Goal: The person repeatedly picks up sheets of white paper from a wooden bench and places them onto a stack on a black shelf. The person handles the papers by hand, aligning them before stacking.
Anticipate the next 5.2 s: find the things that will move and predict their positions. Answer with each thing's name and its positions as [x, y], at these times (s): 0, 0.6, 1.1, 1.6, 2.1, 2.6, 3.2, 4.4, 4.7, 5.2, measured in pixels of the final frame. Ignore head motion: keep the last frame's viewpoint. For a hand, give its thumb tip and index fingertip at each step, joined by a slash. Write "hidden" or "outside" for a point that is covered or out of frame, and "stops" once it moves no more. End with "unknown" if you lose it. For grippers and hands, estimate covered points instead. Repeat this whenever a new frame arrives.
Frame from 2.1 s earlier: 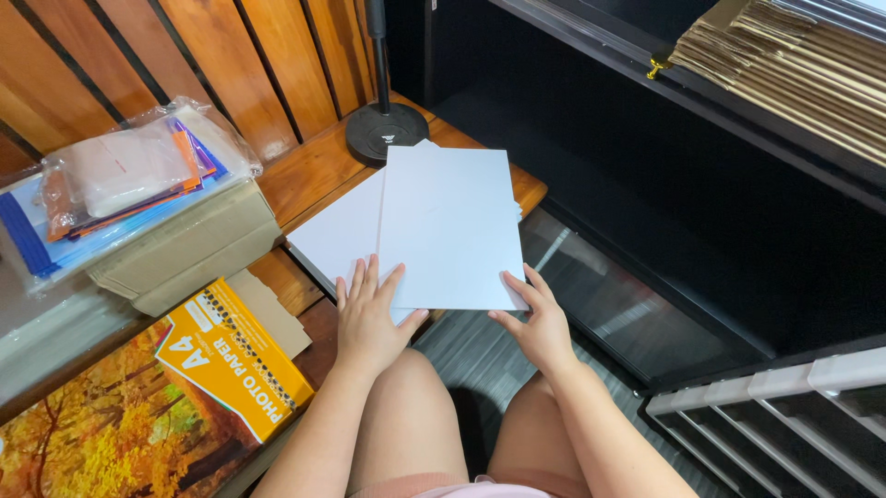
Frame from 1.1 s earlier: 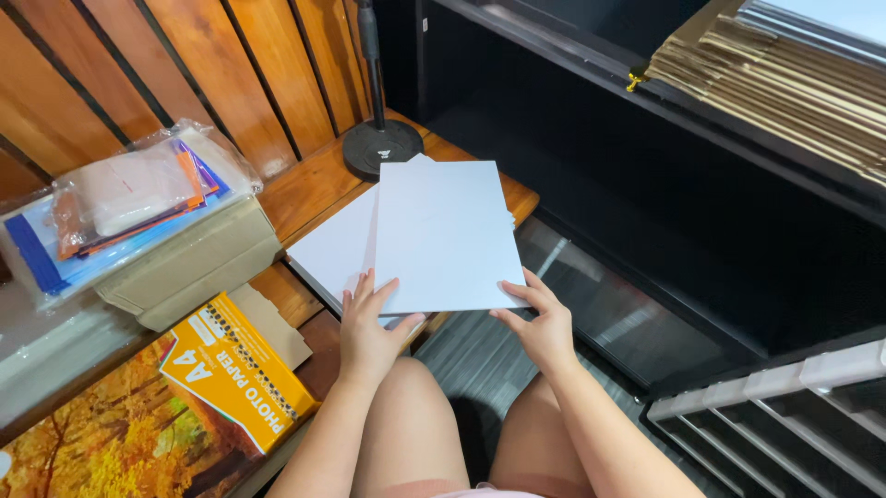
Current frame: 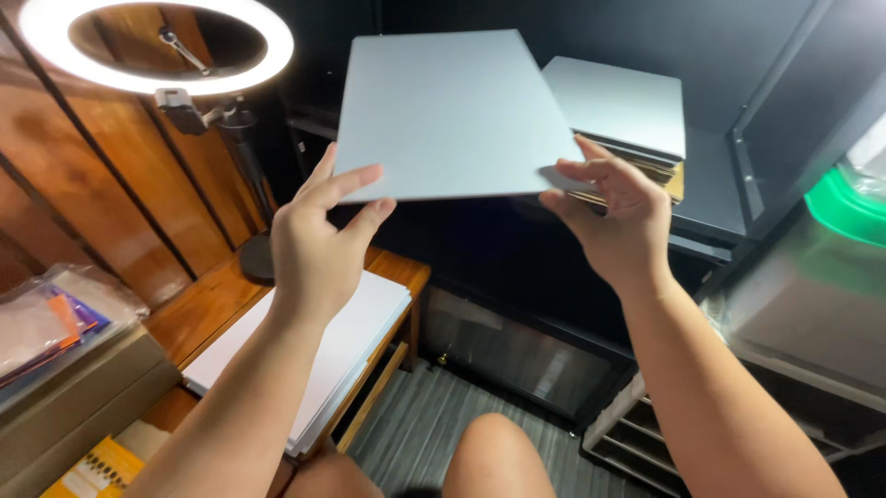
white paper sheet: [446, 113] [603, 55] [606, 83] [606, 97] [609, 96] [600, 102] [600, 102] hidden hidden hidden
left hand: [386, 204]/[379, 173] [525, 109]/[523, 86] [539, 115]/[536, 96] [541, 122]/[537, 106] [537, 120]/[539, 105] [517, 121]/[490, 92] [371, 327]/[365, 312] [280, 405]/[279, 391] [280, 404]/[279, 390] [272, 400]/[262, 384]
right hand: [546, 199]/[562, 174] [647, 134]/[668, 126] [643, 136]/[660, 129] [645, 142]/[659, 137] [648, 142]/[658, 139] [656, 149]/[689, 128] [537, 263]/[544, 256] [339, 424]/[319, 390] [340, 424]/[320, 389] [340, 421]/[326, 385]

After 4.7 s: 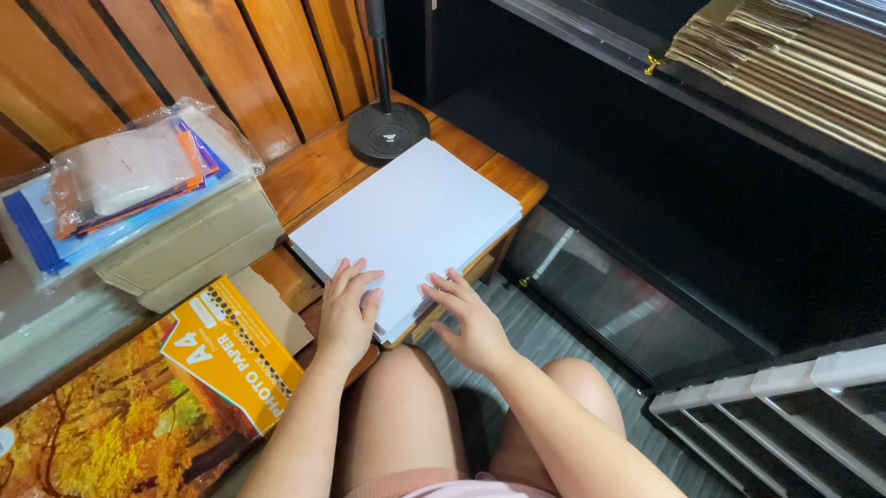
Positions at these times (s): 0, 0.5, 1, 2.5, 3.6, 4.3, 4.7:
white paper sheet: [407, 230] [407, 230] [412, 229] [436, 230] [443, 222] stops
left hand: [379, 290]/[380, 275] [372, 283]/[364, 265] [322, 249]/[299, 230] [366, 297]/[331, 276] [405, 300]/[381, 268] stops
right hand: [433, 326]/[422, 288] [434, 324]/[428, 285] [435, 314]/[445, 288] [485, 301]/[493, 276] [481, 312]/[496, 276] stops

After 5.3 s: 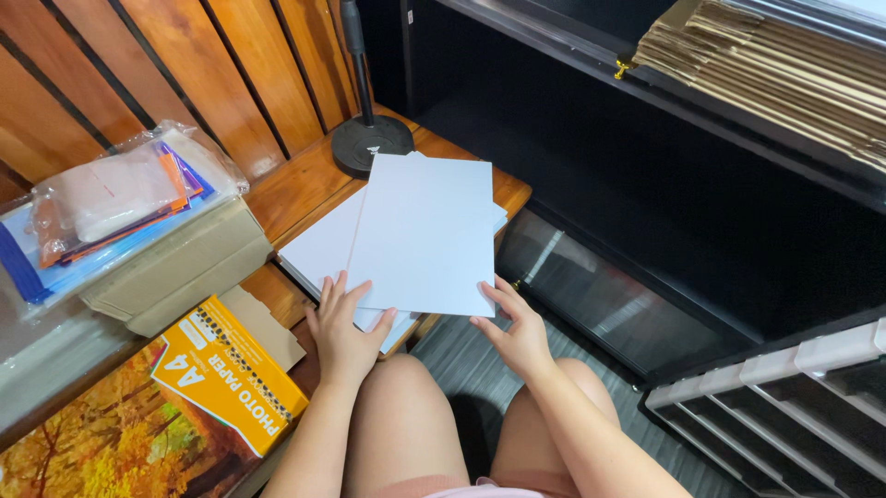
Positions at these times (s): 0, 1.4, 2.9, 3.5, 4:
white paper sheet: [425, 232] outside outside stops
left hand: [394, 312]/[369, 286] [498, 127]/[497, 99] outside outside outside
right hand: [472, 320]/[483, 285] [768, 160]/[825, 74] outside outside outside

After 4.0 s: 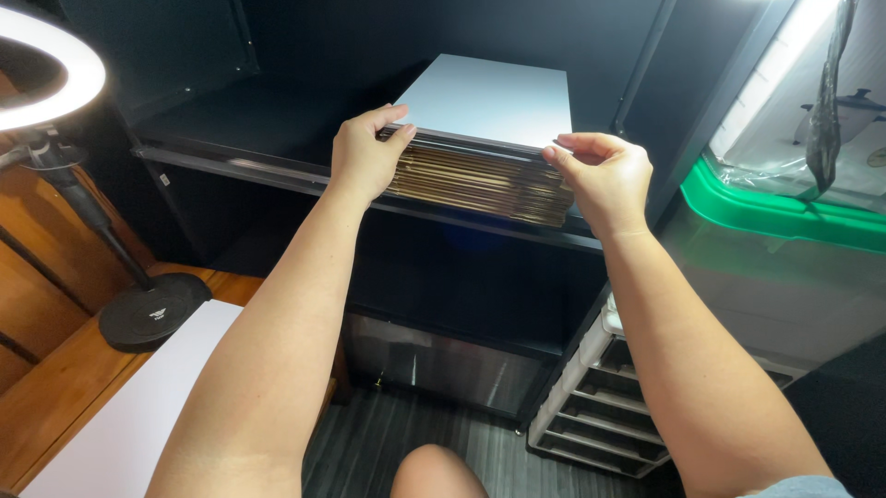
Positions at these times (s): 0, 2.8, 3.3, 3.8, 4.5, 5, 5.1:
white paper sheet: [491, 98] hidden hidden [357, 188] hidden hidden hidden

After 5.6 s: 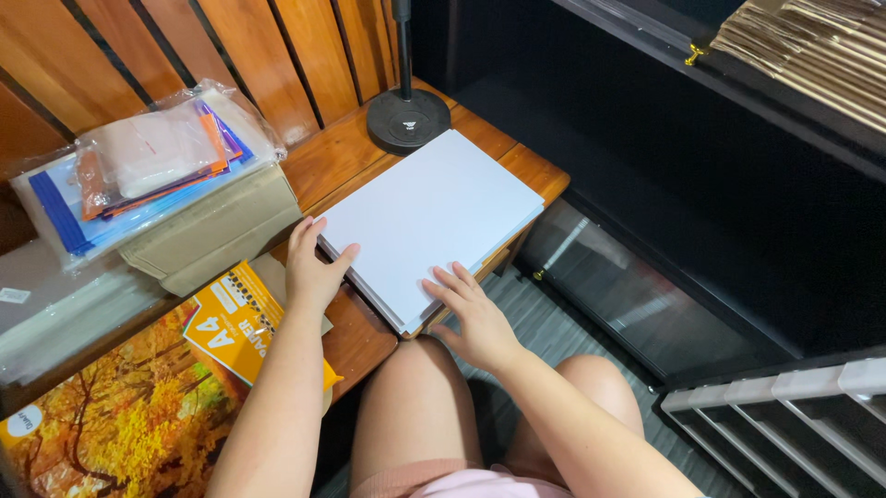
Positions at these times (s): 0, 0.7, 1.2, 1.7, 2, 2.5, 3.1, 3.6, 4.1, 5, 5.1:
white paper sheet: [431, 221] [431, 221] [431, 221] [431, 221] [431, 221] [429, 222] [448, 220] [456, 218] [458, 226] stops
left hand: [356, 246]/[323, 223] [354, 244]/[323, 222] [354, 246]/[322, 223] [354, 245]/[307, 220] [354, 246]/[307, 221] [355, 243]/[312, 222] [352, 242]/[339, 251] [372, 273]/[357, 243] [432, 321]/[395, 259] [433, 312]/[400, 272] [433, 310]/[400, 270]
right hand: [434, 329]/[422, 283] [437, 332]/[424, 285] [437, 333]/[424, 285] [429, 324]/[424, 285] [431, 320]/[427, 290] [447, 301]/[462, 286] [473, 295]/[480, 283] [495, 291]/[518, 268] [533, 280]/[534, 262] [506, 311]/[524, 271] [507, 310]/[525, 271]

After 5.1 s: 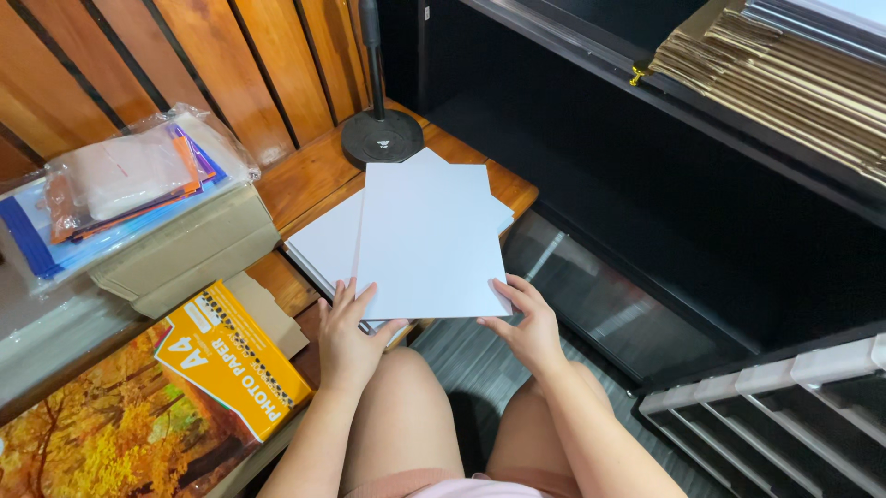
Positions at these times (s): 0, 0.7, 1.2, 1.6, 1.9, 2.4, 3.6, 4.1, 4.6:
white paper sheet: [429, 239] [434, 232] [474, 146] outside outside outside outside stops
left hand: [408, 323]/[375, 286] [392, 303]/[367, 266] [404, 254]/[373, 206] [533, 129]/[515, 61] [725, 24]/outside outside outside outside outside
right hand: [480, 320]/[496, 281] [492, 303]/[501, 276] [569, 251]/[584, 209] [780, 155]/[823, 99] outside outside outside outside outside

